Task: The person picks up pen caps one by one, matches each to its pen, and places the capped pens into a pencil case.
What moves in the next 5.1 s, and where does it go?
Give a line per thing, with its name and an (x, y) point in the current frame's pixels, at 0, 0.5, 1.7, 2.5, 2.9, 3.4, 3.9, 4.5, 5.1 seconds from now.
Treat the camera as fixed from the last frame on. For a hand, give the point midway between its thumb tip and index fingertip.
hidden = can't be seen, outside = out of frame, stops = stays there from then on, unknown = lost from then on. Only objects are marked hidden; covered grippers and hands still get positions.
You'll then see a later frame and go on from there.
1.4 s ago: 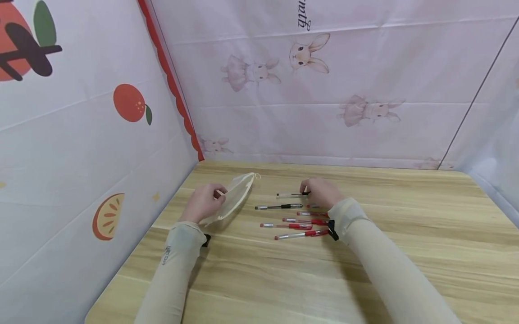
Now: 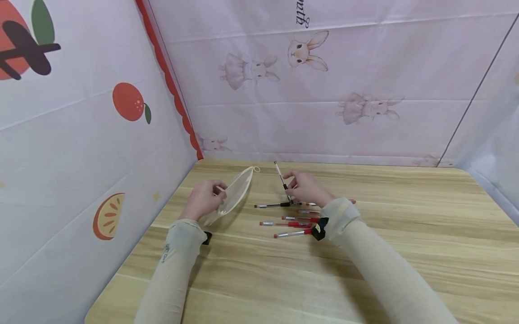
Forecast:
black gel pen: (284, 183) (269, 185) (246, 186) (237, 191) hidden hidden hidden hidden hidden
right hand: (280, 186) (264, 186) (241, 185) (237, 188) (244, 189) (260, 190) (270, 196) (276, 202) (276, 204)

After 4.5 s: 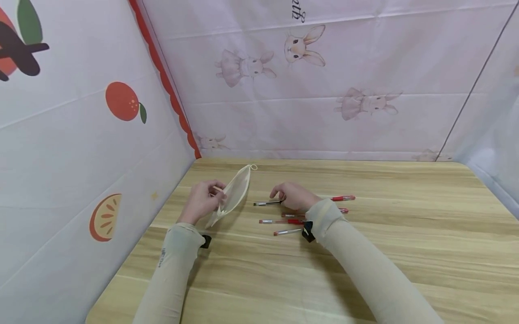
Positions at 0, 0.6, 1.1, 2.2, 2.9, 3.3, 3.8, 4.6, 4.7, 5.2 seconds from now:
black gel pen: (276, 202) (276, 202) (276, 202) (278, 197) (277, 190) (271, 188) (261, 187) (249, 188) (249, 188) (239, 193)
right hand: (275, 200) (275, 201) (275, 201) (276, 197) (270, 187) (265, 183) (255, 183) (245, 183) stops

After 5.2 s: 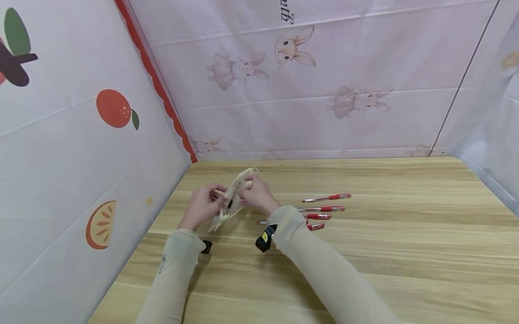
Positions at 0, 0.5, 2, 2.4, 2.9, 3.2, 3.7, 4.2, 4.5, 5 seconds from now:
red gel pen: (327, 198) (327, 198) (327, 198) (327, 198) (325, 197) (325, 198) (324, 197) (319, 188) (317, 185) (311, 184)
right hand: (237, 186) (237, 188) (287, 188) (304, 190) (315, 194) (315, 198) (316, 197) (312, 186) (306, 179) (302, 177)

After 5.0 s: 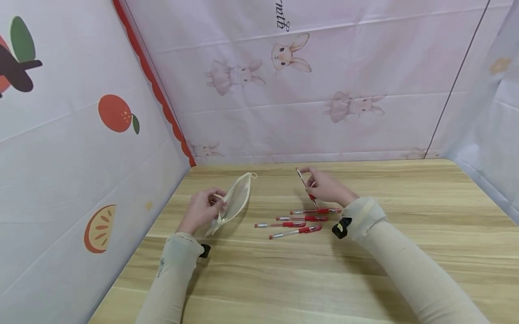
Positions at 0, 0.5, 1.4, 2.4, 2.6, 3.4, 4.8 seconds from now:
red gel pen: (307, 188) (300, 188) (287, 190) (275, 191) (272, 192) (260, 191) (244, 197)
right hand: (299, 181) (293, 180) (282, 180) (271, 181) (269, 181) (257, 181) (244, 187)

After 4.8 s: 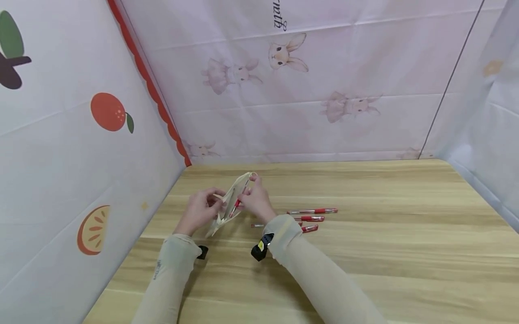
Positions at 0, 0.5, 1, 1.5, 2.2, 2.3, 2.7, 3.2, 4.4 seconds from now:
red gel pen: (241, 197) (239, 199) (229, 202) stops
right hand: (240, 187) (238, 188) (236, 190) (235, 189) (237, 189) (237, 189) (241, 189) (249, 189) (271, 194)

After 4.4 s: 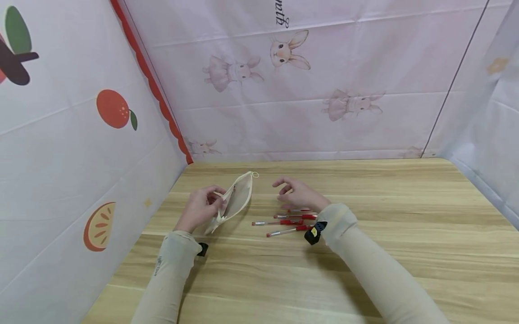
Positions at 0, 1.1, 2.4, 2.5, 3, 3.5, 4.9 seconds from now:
red gel pen: (311, 211) (311, 211) (312, 207) (313, 207) (313, 206) (311, 195) (281, 192)
right hand: (272, 192) (288, 195) (305, 207) (305, 207) (308, 204) (304, 193) (276, 180)

